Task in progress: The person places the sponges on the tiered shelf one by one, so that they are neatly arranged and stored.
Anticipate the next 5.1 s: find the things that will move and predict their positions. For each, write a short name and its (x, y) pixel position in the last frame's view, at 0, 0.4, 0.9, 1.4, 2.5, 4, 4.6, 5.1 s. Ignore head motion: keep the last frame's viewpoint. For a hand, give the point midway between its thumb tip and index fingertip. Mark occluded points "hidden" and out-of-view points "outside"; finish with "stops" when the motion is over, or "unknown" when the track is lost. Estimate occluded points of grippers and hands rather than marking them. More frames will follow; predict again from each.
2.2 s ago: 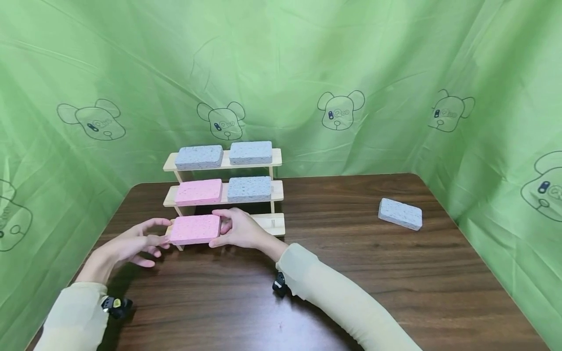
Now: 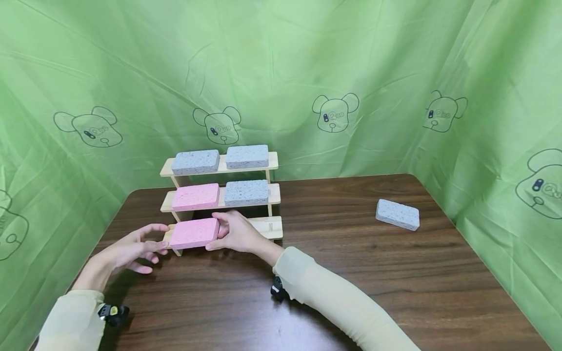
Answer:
right hand: (206, 233) (206, 232) (206, 232) (207, 232) (318, 194) (409, 209) (408, 216) (406, 218)

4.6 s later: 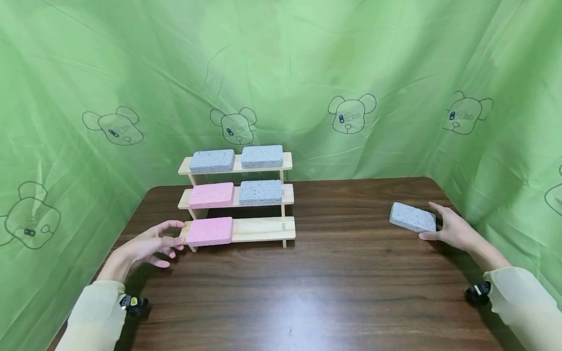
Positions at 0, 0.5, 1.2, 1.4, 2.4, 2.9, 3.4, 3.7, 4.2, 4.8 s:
blue speckled sponge: (413, 217) (413, 218) (414, 218) (413, 218) (412, 219) (413, 218) (402, 219) (390, 215) (359, 211) (322, 217)
right hand: (425, 220) (422, 223) (423, 224) (422, 223) (422, 223) (423, 223) (413, 217) (399, 208) (369, 205) (331, 213)

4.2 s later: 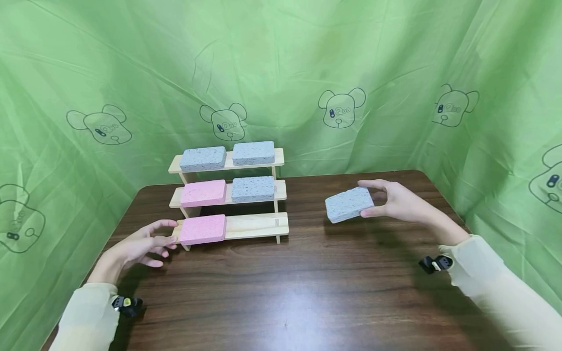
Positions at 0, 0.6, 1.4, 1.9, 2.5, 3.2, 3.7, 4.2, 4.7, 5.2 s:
blue speckled sponge: (350, 205) (314, 211) (280, 221) (267, 226) (256, 226) (252, 226) stops
right hand: (361, 198) (323, 207) (289, 218) (275, 224) (264, 228) stops

